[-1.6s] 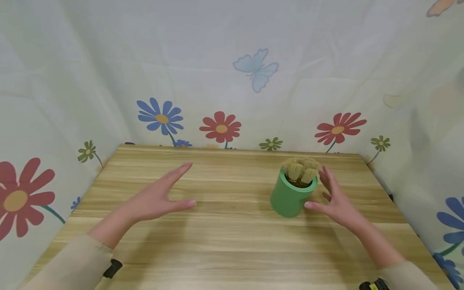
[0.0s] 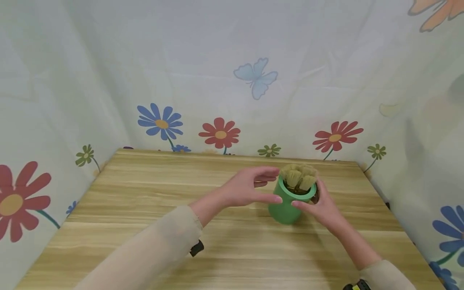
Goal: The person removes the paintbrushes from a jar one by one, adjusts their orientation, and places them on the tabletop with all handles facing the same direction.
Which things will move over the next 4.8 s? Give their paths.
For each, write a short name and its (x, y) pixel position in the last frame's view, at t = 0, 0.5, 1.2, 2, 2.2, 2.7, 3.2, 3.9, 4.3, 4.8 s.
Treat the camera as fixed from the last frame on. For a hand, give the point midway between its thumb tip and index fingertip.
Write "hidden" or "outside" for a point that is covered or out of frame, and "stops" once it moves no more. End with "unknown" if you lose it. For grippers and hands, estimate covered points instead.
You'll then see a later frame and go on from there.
narrow paintbrush with orange handle: hidden hidden hidden hidden hidden (300, 184) (297, 184) (285, 159) (261, 158) (223, 176)
left hand: (274, 183) (283, 178) (290, 173) (291, 174) (291, 175) (296, 181) (296, 176) (282, 137) (257, 135) (219, 151)

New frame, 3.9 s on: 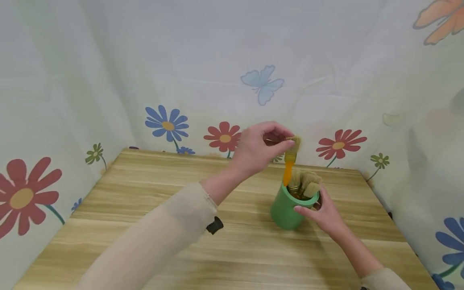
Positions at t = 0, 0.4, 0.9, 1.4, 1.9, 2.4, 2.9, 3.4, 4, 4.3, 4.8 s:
narrow paintbrush with orange handle: (289, 164) (265, 162) (228, 178) (189, 195) (162, 204) (155, 209) (152, 208) (159, 201) stops
left hand: (287, 142) (263, 139) (225, 153) (191, 164) (169, 170) (162, 179) (160, 179) (166, 173) (165, 172) (162, 172) (164, 164)

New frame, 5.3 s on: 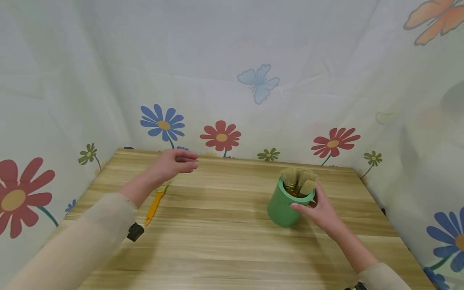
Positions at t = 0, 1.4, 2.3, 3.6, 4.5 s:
wide paintbrush with orange handle: hidden hidden (291, 181) (293, 181) (286, 162)
left hand: (194, 162) (272, 170) (285, 174) (288, 167) (273, 136)

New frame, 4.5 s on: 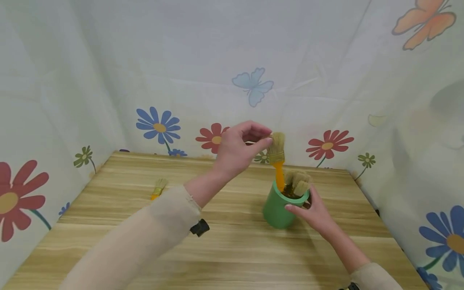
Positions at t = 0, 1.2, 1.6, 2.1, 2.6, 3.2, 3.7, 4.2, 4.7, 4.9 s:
wide paintbrush with orange handle: (279, 164) (197, 178) hidden (175, 196) (178, 194) (181, 189) (181, 190) stops
left hand: (266, 137) (198, 146) (183, 156) (177, 165) (178, 169) (176, 172) (176, 174) (176, 173) (176, 168) (183, 163)

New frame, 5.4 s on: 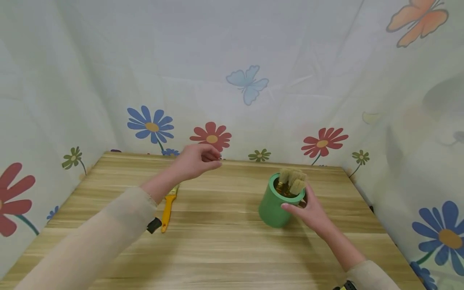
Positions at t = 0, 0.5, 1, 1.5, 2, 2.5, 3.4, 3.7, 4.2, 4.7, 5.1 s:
narrow paintbrush with orange handle: hidden hidden hidden hidden hidden (296, 188) (296, 190) (293, 188) (281, 178) (275, 162) (262, 163)
left hand: (217, 162) (250, 166) (272, 173) (284, 179) (288, 180) (290, 181) (292, 185) (289, 179) (278, 160) (269, 138) (258, 137)

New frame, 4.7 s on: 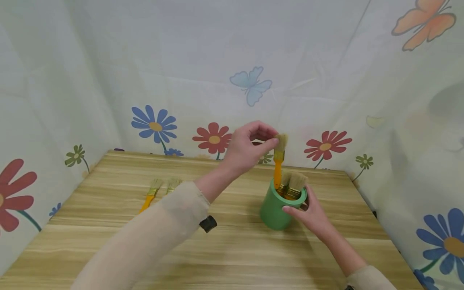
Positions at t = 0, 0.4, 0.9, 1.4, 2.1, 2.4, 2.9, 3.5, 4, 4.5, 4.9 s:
narrow paintbrush with orange handle: (278, 164) (266, 164) (236, 170) (216, 183) (198, 188) (194, 194) (191, 200) stops
left hand: (272, 139) (261, 137) (234, 142) (216, 152) (197, 158) (194, 163) (191, 172) (190, 174) (188, 174) stops

